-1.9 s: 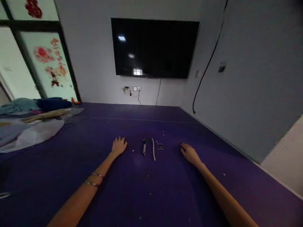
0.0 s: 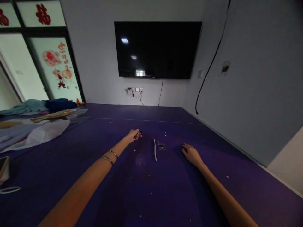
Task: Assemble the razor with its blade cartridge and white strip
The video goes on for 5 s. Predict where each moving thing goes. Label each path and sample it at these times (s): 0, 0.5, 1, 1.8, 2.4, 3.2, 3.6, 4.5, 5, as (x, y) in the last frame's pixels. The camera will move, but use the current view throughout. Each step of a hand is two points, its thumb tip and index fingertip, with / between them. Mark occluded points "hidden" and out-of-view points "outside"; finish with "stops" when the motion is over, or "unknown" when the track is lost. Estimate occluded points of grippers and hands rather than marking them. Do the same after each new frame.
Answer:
silver and black razor handle: (137, 135) (137, 137) (137, 140) (147, 140) (149, 140) (149, 139) stops
white toothbrush: (155, 150) (155, 150) (155, 150) (155, 150) (155, 150) (159, 140) (170, 130) (164, 135) (166, 133)
dark razor blade cartridge: (141, 131) (136, 132) (132, 132) (125, 127) stops

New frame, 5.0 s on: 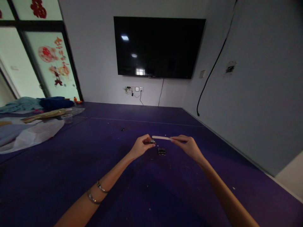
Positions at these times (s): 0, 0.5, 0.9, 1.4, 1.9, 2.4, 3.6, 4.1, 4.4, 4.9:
white toothbrush: (167, 139) (168, 142) (168, 142) (170, 140) (172, 140) (170, 142) (176, 141) (173, 143) (172, 143) (173, 141)
right hand: (172, 140)/(170, 139) (172, 143)/(169, 141) (172, 143)/(170, 141) (175, 141)/(172, 139) stops

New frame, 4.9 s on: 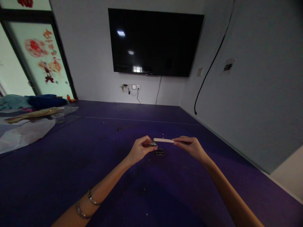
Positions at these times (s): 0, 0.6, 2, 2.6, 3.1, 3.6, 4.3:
silver and black razor handle: (151, 145) (152, 145) (149, 139) (149, 140) (150, 141) stops
white toothbrush: (170, 141) (168, 142) (161, 148) (160, 158) (162, 152) (161, 153) (162, 151)
left hand: (157, 149)/(153, 147) (158, 149)/(153, 147) (149, 138)/(152, 142) (149, 139)/(152, 142) (151, 141)/(153, 142) stops
right hand: (175, 144)/(172, 141) (174, 144)/(171, 141) (163, 151)/(159, 157) (163, 159)/(159, 166) (163, 158)/(159, 163) stops

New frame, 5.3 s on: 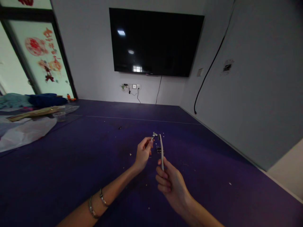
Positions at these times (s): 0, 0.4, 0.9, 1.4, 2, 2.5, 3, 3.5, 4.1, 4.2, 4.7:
silver and black razor handle: (151, 140) (150, 139) (152, 146) (153, 148) (156, 153) (148, 145) (150, 147) stops
white toothbrush: (162, 154) (160, 156) (173, 139) (171, 143) (171, 146) (163, 142) (158, 159) (160, 153) (157, 161) (160, 156) (155, 165)
left hand: (153, 140)/(154, 141) (151, 139)/(153, 140) (153, 141)/(155, 146) (154, 143)/(156, 149) (160, 151)/(157, 156) (150, 143)/(150, 147) stops
right hand: (163, 157)/(160, 163) (161, 160)/(157, 167) (176, 140)/(179, 150) (174, 144)/(177, 154) (173, 147)/(176, 155) (162, 149)/(160, 151) (159, 163)/(155, 173) (160, 163)/(158, 172) (158, 166)/(154, 177) (159, 165)/(156, 174) (158, 170)/(152, 177)

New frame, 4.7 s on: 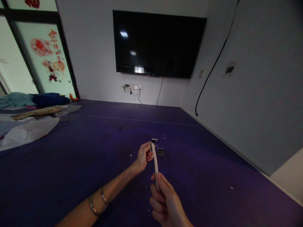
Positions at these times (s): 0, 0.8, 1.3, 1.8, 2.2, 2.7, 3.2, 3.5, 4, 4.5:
silver and black razor handle: (151, 148) (152, 149) (151, 149) (154, 149) (154, 153) (154, 154) (154, 153) (154, 152) (155, 139) (152, 136)
white toothbrush: (156, 167) (171, 145) (170, 145) (172, 140) (167, 139) (166, 141) (171, 139) (170, 139) (176, 131) (160, 159)
left hand: (153, 143)/(152, 149) (153, 143)/(154, 152) (153, 143)/(153, 152) (153, 144)/(156, 148) (153, 146)/(156, 149) (153, 147)/(156, 151) (153, 147)/(156, 150) (154, 146)/(157, 151) (156, 132)/(157, 139) (153, 130)/(155, 137)
right hand: (159, 171)/(152, 179) (176, 148)/(173, 152) (176, 148)/(174, 153) (177, 143)/(174, 145) (171, 141)/(170, 146) (170, 143)/(169, 148) (173, 141)/(172, 145) (173, 140)/(171, 144) (176, 135)/(172, 138) (158, 154)/(160, 158)

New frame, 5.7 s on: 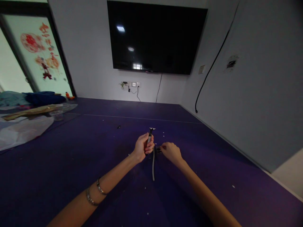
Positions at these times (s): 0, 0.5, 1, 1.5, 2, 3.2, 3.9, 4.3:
silver and black razor handle: (149, 139) (149, 140) (147, 141) (147, 142) (147, 143) (153, 145) stops
dark razor blade cartridge: (160, 147) (160, 147) (159, 142) (159, 138) (161, 135) (156, 135) stops
left hand: (150, 133)/(152, 140) (150, 134)/(152, 141) (148, 134)/(150, 142) (147, 136)/(150, 141) (148, 138)/(150, 141) (155, 145)/(154, 148) stops
right hand: (161, 147)/(161, 149) (161, 150)/(160, 149) (161, 144)/(160, 144) (162, 139)/(159, 137) (164, 134)/(163, 134) (160, 136)/(158, 134) stops

